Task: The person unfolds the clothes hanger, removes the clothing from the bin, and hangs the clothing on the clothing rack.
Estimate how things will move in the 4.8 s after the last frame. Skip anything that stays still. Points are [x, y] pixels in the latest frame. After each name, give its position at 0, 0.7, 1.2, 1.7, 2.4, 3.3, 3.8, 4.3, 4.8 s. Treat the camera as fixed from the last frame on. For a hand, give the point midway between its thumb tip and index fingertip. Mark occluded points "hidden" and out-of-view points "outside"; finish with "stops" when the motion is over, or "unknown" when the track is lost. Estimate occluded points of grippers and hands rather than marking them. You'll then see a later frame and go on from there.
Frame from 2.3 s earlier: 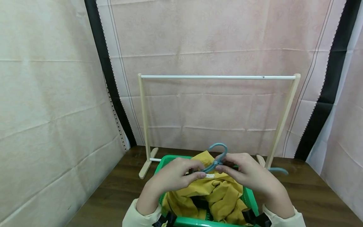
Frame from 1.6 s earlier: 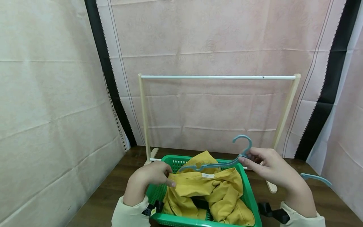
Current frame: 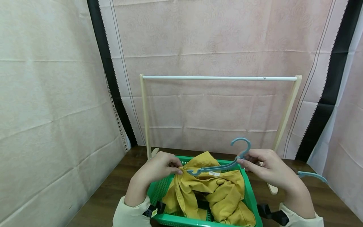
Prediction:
light blue clothes hanger: [240, 158] [233, 160] [239, 150] [238, 152] [230, 155] [228, 154] [225, 153] [221, 155] [218, 151]
left hand: [182, 172] [186, 172] [186, 164] [185, 163] [190, 160] [195, 167] [195, 164] [197, 164] [192, 162]
right hand: [240, 164] [232, 164] [236, 156] [236, 158] [227, 160] [226, 160] [221, 157] [219, 158] [233, 160]

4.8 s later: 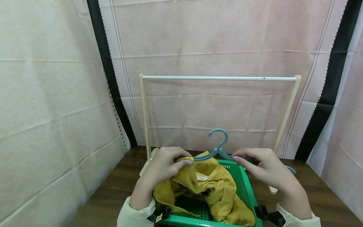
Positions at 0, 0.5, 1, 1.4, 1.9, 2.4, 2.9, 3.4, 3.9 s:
light blue clothes hanger: [217, 151] [214, 150] [204, 151] [196, 151] [197, 150] [195, 148] [194, 149] [193, 144] [195, 145]
yellow printed T-shirt: [203, 188] [204, 187] [201, 188] [195, 187] [197, 187] [195, 186] [194, 186] [194, 184] [192, 181]
left hand: [192, 162] [195, 162] [195, 161] [193, 156] [194, 154] [188, 155] [190, 157] [190, 151] [192, 152]
right hand: [233, 159] [227, 160] [216, 161] [208, 163] [210, 161] [209, 159] [207, 160] [205, 159] [194, 173]

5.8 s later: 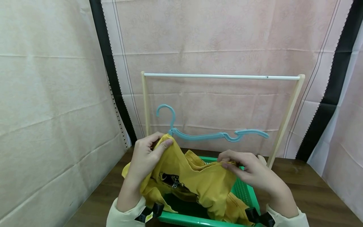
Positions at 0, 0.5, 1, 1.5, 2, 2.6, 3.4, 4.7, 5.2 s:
light blue clothes hanger: [172, 131] [191, 137] [186, 135] [168, 130] [170, 135] [168, 140] [181, 146] [181, 145] [187, 145]
yellow printed T-shirt: [193, 180] [194, 182] [192, 180] [189, 179] [187, 176] [187, 178] [190, 182] [191, 185] [193, 185]
left hand: [171, 142] [188, 147] [183, 145] [167, 141] [165, 143] [164, 148] [176, 154] [177, 153] [183, 154]
right hand: [220, 165] [201, 165] [209, 181] [226, 171] [244, 165] [243, 161] [230, 158] [231, 164] [224, 159]

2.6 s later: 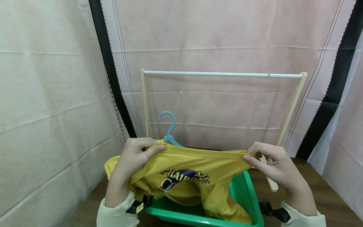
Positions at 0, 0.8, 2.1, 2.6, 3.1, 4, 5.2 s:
light blue clothes hanger: [168, 139] [181, 145] [182, 144] [188, 144] [195, 149] [194, 148] [209, 150]
yellow printed T-shirt: [187, 177] [191, 182] [192, 184] [194, 185] [195, 184] [196, 188] [201, 189]
left hand: [164, 147] [177, 154] [177, 152] [184, 153] [189, 157] [189, 157] [186, 158]
right hand: [245, 160] [231, 157] [232, 163] [225, 158] [228, 151] [228, 169] [224, 168]

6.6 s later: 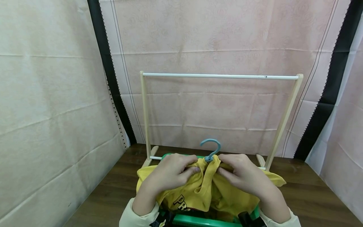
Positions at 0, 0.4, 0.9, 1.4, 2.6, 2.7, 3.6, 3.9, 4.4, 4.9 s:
light blue clothes hanger: [209, 158] [209, 159] [204, 157] [201, 155] [205, 146] [206, 145] [216, 138] [221, 136] [230, 133] [234, 131]
yellow printed T-shirt: [205, 192] [205, 193] [202, 191] [201, 190] [203, 184] [203, 184] [204, 179] [206, 178] [211, 176] [212, 173]
left hand: [194, 170] [195, 171] [190, 169] [187, 167] [188, 156] [187, 155] [171, 148] [169, 146] [168, 145] [166, 142]
right hand: [214, 169] [215, 171] [222, 168] [232, 172] [236, 164] [237, 163] [244, 157] [250, 156] [257, 155] [261, 153]

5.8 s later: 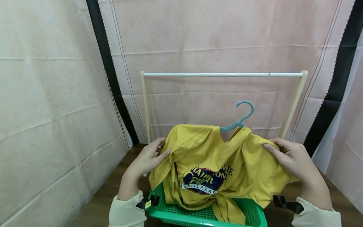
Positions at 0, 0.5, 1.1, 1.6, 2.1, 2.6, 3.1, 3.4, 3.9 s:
light blue clothes hanger: [239, 124] [242, 98] [237, 87] [235, 91] stops
yellow printed T-shirt: [216, 168] [219, 147] [220, 142] [219, 144] stops
left hand: [169, 145] [169, 147] [171, 150] [172, 152] [172, 153] [173, 153] [173, 153] [174, 154] [180, 155]
right hand: [264, 146] [264, 119] [259, 102] [256, 107] [257, 105] [254, 100] [248, 102] [242, 108] [225, 138]

